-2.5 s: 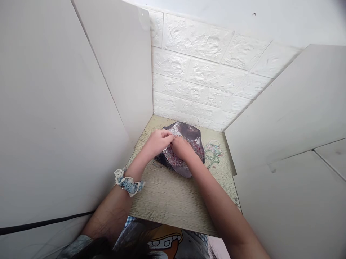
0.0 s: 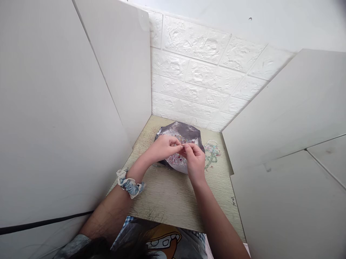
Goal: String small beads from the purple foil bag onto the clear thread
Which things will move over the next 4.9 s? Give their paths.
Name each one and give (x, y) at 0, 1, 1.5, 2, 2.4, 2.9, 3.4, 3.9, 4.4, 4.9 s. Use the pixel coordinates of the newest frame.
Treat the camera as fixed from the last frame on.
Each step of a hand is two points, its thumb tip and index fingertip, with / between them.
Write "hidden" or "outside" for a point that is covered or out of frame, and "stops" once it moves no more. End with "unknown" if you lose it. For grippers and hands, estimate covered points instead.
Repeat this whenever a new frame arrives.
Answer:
clear beading thread: (182, 146) (187, 141) (214, 140) (212, 137) (184, 137) (179, 137) (181, 139) (164, 139) (165, 127) (165, 127)
left hand: (184, 147)/(180, 153) (176, 144)/(173, 146) (165, 151)/(167, 152) (166, 144)/(167, 150) (168, 129)/(170, 137) (181, 135)/(185, 135) (183, 139)/(179, 145) (168, 126)/(169, 131) stops
right hand: (187, 146)/(182, 147) (224, 135)/(217, 136) (328, 145)/(320, 143) (307, 141)/(296, 137) (235, 130)/(224, 134) (183, 143)/(177, 144) (188, 141)/(181, 141) (165, 158)/(160, 162) (176, 154)/(175, 149) (181, 147)/(186, 141)

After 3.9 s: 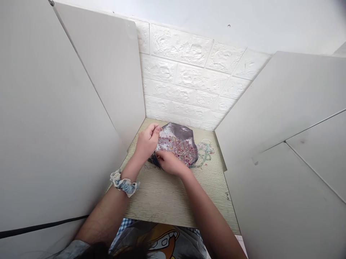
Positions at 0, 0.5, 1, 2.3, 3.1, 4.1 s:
clear beading thread: (157, 140) (158, 129) (158, 128) (163, 131) (165, 133) (170, 140)
left hand: (160, 128)/(162, 132) (157, 127)/(160, 132) (158, 128)/(160, 133) (163, 132)/(164, 136) (166, 134)/(166, 137) (172, 142)/(173, 147)
right hand: (160, 159)/(155, 163) (171, 155)/(170, 150) (176, 147)/(181, 142) (180, 147)/(171, 139) (178, 151)/(173, 154) (176, 140)/(175, 139)

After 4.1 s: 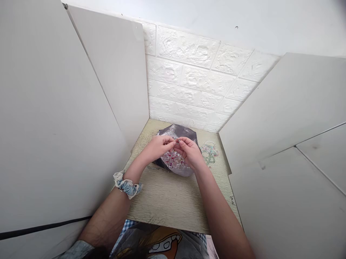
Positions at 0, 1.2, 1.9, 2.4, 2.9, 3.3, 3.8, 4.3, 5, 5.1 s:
left hand: (176, 143)/(177, 149) (175, 143)/(173, 150) (175, 144)/(172, 151) (174, 145)/(172, 150) (176, 143)/(172, 151) (179, 143)/(175, 150) (178, 145)/(178, 151) (176, 139)/(176, 145) (174, 138)/(172, 143) (173, 137)/(172, 142)
right hand: (180, 141)/(179, 141) (178, 142)/(178, 140) (179, 142)/(178, 141) (178, 142)/(177, 141) (176, 144)/(175, 143) (176, 146)/(176, 148) (179, 144)/(177, 144) (181, 153)/(176, 154) (176, 150)/(174, 153) (176, 151)/(174, 153)

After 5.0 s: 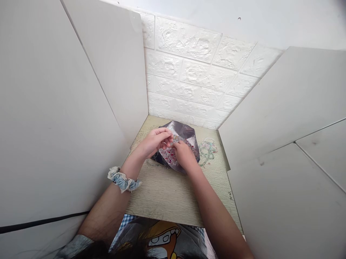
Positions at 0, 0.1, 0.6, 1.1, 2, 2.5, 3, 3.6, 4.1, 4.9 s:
left hand: (173, 134)/(171, 139) (172, 133)/(170, 139) (175, 137)/(173, 142) (176, 141)/(175, 146) (175, 141)/(174, 147) (175, 140)/(175, 146) (175, 140)/(176, 145) (176, 138)/(173, 148) (177, 140)/(175, 147) (176, 138)/(175, 145)
right hand: (175, 147)/(173, 150) (175, 147)/(173, 150) (178, 149)/(175, 151) (181, 150)/(177, 150) (179, 137)/(177, 138) (178, 138)/(177, 137) (177, 139)/(177, 137) (176, 140)/(174, 139) stops

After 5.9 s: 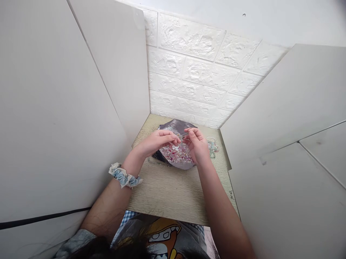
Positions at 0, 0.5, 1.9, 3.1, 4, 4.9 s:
clear beading thread: (182, 137) (190, 133) (179, 134) (171, 127) (176, 137) (176, 137)
left hand: (177, 137)/(179, 143) (166, 134)/(162, 143) (179, 134)/(175, 139) (172, 127)/(171, 131) (178, 138)/(179, 142) (177, 138)/(177, 143)
right hand: (190, 131)/(189, 133) (226, 127)/(224, 132) (186, 135)/(182, 135) (181, 148)/(178, 150) (179, 137)/(179, 136) (178, 138)/(180, 136)

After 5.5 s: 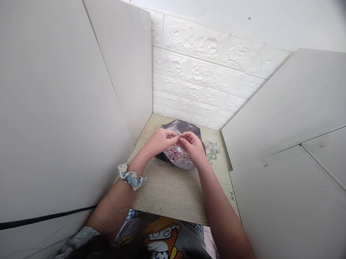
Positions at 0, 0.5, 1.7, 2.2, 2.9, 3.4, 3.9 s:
clear beading thread: (178, 137) (178, 138) (164, 126) (174, 129) (170, 131) stops
left hand: (180, 138)/(179, 143) (178, 139)/(178, 145) (162, 122)/(162, 130) (176, 129)/(174, 134) (171, 133)/(167, 142) stops
right hand: (180, 139)/(182, 137) (180, 141)/(181, 140) (172, 151)/(170, 153) (182, 148)/(180, 151) (175, 156)/(169, 152) (186, 148)/(180, 145) (185, 149)/(178, 145)

